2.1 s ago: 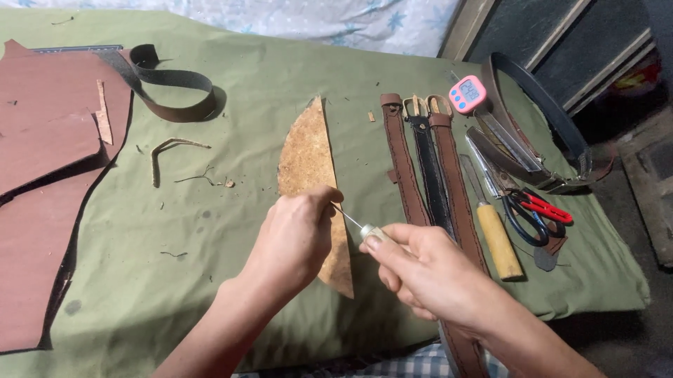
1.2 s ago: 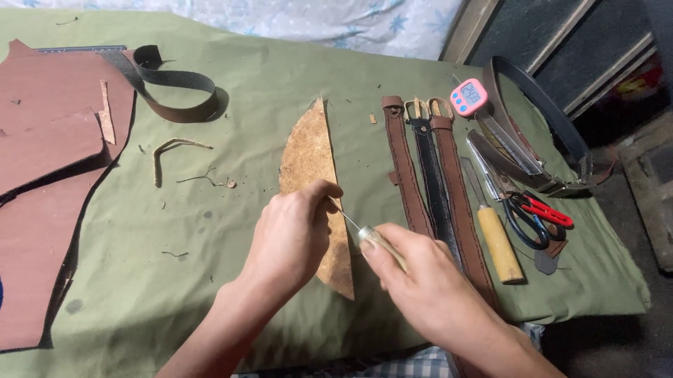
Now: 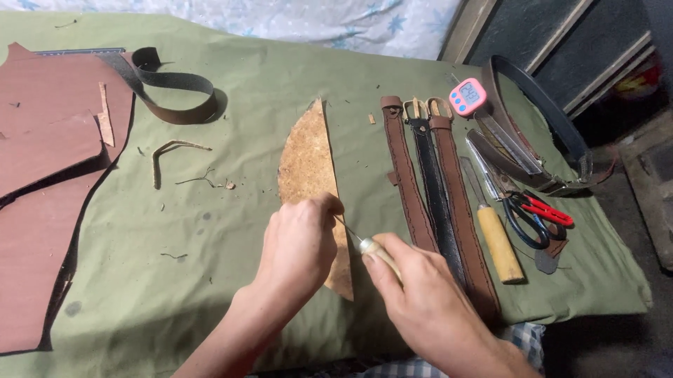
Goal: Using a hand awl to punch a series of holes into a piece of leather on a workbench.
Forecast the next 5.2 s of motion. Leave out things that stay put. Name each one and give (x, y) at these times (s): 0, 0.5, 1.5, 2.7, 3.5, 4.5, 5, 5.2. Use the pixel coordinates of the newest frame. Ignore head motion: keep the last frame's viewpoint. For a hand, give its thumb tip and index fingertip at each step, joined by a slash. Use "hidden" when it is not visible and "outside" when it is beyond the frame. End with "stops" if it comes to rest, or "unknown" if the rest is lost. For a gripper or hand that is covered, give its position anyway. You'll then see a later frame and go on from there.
awl with pale wooden handle: (374, 251) (374, 257) (371, 255) (368, 244) (387, 238) (422, 231) (438, 187) (484, 166)
thin brown leather strip: hidden hidden hidden hidden (278, 270) (267, 255) (257, 233) (206, 208)
left hand: (319, 219)/(337, 214) (319, 225)/(340, 222) (322, 216)/(343, 218) (331, 204)/(351, 199) (325, 184)/(350, 201) (341, 209)/(344, 211) (281, 152)/(295, 153) (238, 119)/(248, 119)
right hand: (368, 255)/(372, 269) (376, 246)/(366, 263) (361, 260)/(365, 262) (364, 242)/(370, 256) (389, 220)/(365, 240) (424, 244)/(404, 236) (456, 195)/(440, 182) (482, 170)/(468, 168)

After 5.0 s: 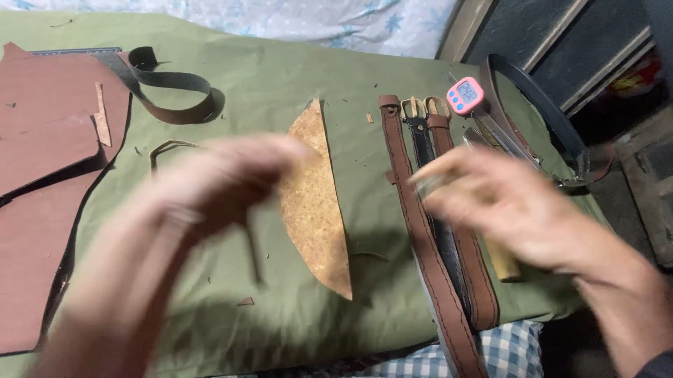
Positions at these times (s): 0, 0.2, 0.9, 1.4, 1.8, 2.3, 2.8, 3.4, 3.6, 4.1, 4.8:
awl with pale wooden handle: (433, 186) (480, 165) (362, 194) (362, 203) (368, 241) (353, 237) (341, 224) (348, 218) (345, 219) (341, 223) (337, 219)
thin brown leather strip: (250, 233) (199, 208) (271, 214) (306, 168) (273, 265) (272, 278) (294, 250) (320, 217) (319, 217) (315, 221) (313, 221)
left hand: (275, 151)/(289, 152) (231, 118)/(242, 118) (300, 166)/(305, 161) (307, 170)/(311, 172) (320, 209)/(317, 220) (324, 230)/(326, 228) (319, 226)/(324, 225) (314, 219)/(317, 221) (316, 218)/(318, 219) (312, 227)/(313, 219) (309, 228)/(311, 223)
right hand: (450, 194)/(435, 181) (477, 169)/(463, 167) (364, 203)/(356, 204) (359, 210)/(353, 213) (362, 246)/(360, 245) (354, 242)/(358, 242) (345, 225)/(355, 218) (350, 217)/(359, 225) (345, 220)/(354, 226) (343, 227)/(351, 225) (342, 222)/(346, 218)

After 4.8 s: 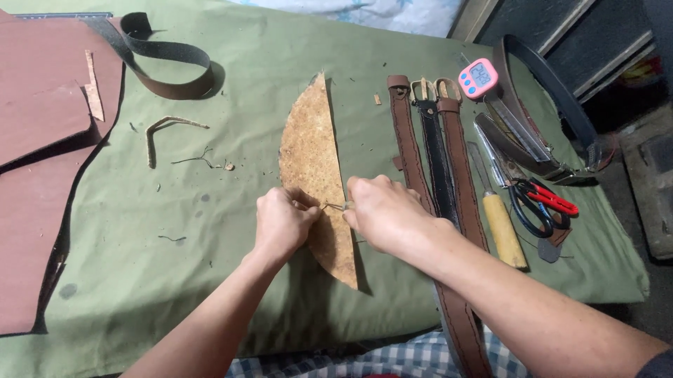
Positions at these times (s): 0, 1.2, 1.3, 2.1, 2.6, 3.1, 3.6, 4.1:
awl with pale wooden handle: (346, 207) hidden hidden (350, 215) (370, 224) (361, 233) (364, 229) (375, 199)
thin brown leather strip: (319, 207) hidden hidden hidden hidden hidden hidden (299, 173)
left hand: (315, 215)/(317, 209) (314, 213)/(314, 209) (313, 208)/(313, 209) (323, 214)/(328, 210) (333, 207)/(333, 202) (329, 205)/(330, 204) (328, 204)/(329, 205) (310, 146)/(313, 147)
right hand: (352, 211)/(355, 205) (321, 185)/(327, 199) (313, 191)/(321, 201) (363, 221)/(362, 216) (369, 227)/(372, 223) (357, 221)/(352, 233) (364, 233)/(365, 233) (373, 182)/(353, 196)

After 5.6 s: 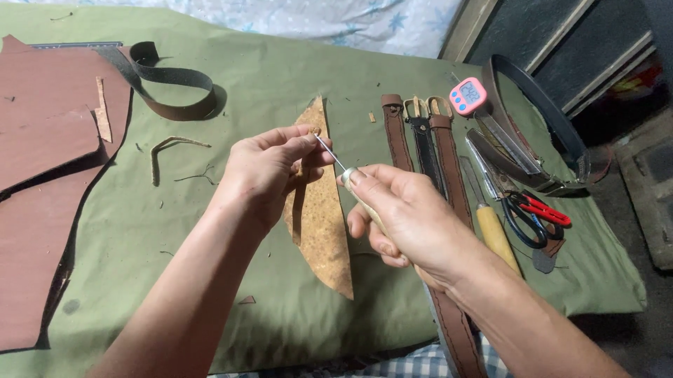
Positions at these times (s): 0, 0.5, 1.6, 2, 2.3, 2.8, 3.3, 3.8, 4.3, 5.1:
awl with pale wooden handle: (354, 186) (360, 190) (368, 200) (366, 211) (366, 214) (372, 208) (362, 199) (367, 210) (369, 189) (374, 203)
thin brown leather strip: (300, 190) (295, 193) hidden hidden hidden hidden (302, 209) (276, 217) (248, 213) (199, 205)
left hand: (314, 140)/(315, 134) (312, 145)/(317, 149) (307, 162)/(327, 165) (307, 160)/(324, 162) (310, 162)/(329, 165) (317, 164)/(334, 165) (313, 134)/(344, 145) (310, 139)/(338, 141) (304, 112)/(344, 136) (306, 149)/(319, 151)
right hand: (350, 175)/(342, 192) (350, 195)/(353, 184) (370, 188)/(341, 202) (359, 192)/(337, 207) (361, 196)/(340, 207) (380, 194)/(342, 199) (354, 197)/(351, 206) (363, 184)/(357, 213) (375, 179)/(351, 194) (372, 183)/(347, 204)

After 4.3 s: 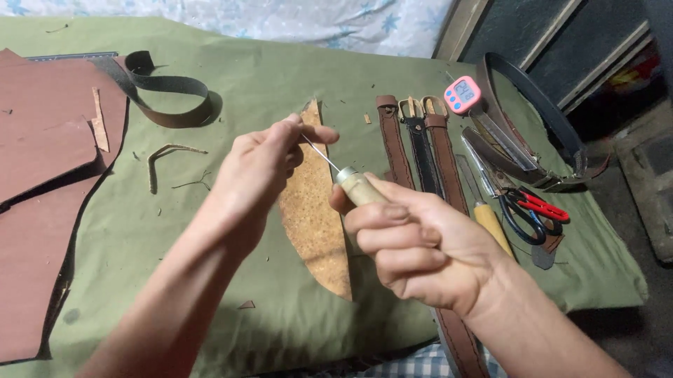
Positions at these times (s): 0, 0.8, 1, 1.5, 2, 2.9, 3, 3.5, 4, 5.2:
awl with pale wooden handle: (360, 190) (365, 204) (356, 211) (348, 205) (359, 206) (345, 216) (346, 217) (346, 221) (352, 235) (358, 233)
thin brown leather strip: (240, 217) (191, 211) (194, 218) hidden hidden hidden hidden hidden hidden (218, 235)
left hand: (293, 116)/(335, 138) (297, 152)/(310, 154) (294, 153)/(307, 159) (296, 162)/(318, 162) (300, 164)/(319, 171) (302, 173)/(320, 177) (304, 175)/(320, 178) (307, 180)/(323, 188) (305, 183)/(320, 189) (311, 181)/(317, 174)
right hand: (365, 180)/(342, 196) (363, 184)/(338, 206) (350, 190)/(334, 212) (349, 201)/(349, 234) (361, 199)/(340, 210) (344, 217)/(348, 240) (346, 216)/(338, 238) (345, 218)/(350, 251) (349, 216)/(334, 241) (327, 202)/(318, 163)

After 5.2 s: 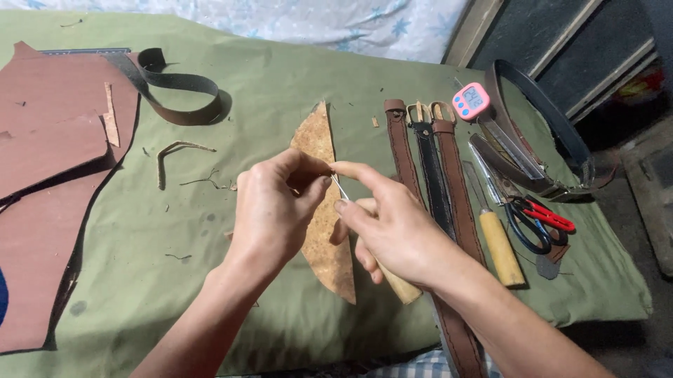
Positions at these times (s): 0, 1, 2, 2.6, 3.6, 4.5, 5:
awl with pale wooden handle: (368, 236) (376, 233) (384, 200) (391, 226) (372, 236) (362, 227) (381, 244)
thin brown leather strip: (229, 233) (236, 210) (322, 160) (298, 196) (321, 168) (324, 162) (332, 179)
left hand: (323, 182)/(329, 176) (334, 178)/(334, 188) (322, 169)/(324, 173) (308, 165)/(324, 171) (319, 170)/(330, 167) (318, 175)/(330, 167) (327, 182)/(336, 181)
right hand: (339, 205)/(330, 165) (359, 200)/(338, 170) (386, 185)/(360, 200) (374, 202)/(346, 222) (355, 208)/(338, 222) (349, 210)/(345, 170) (350, 226)/(335, 174)

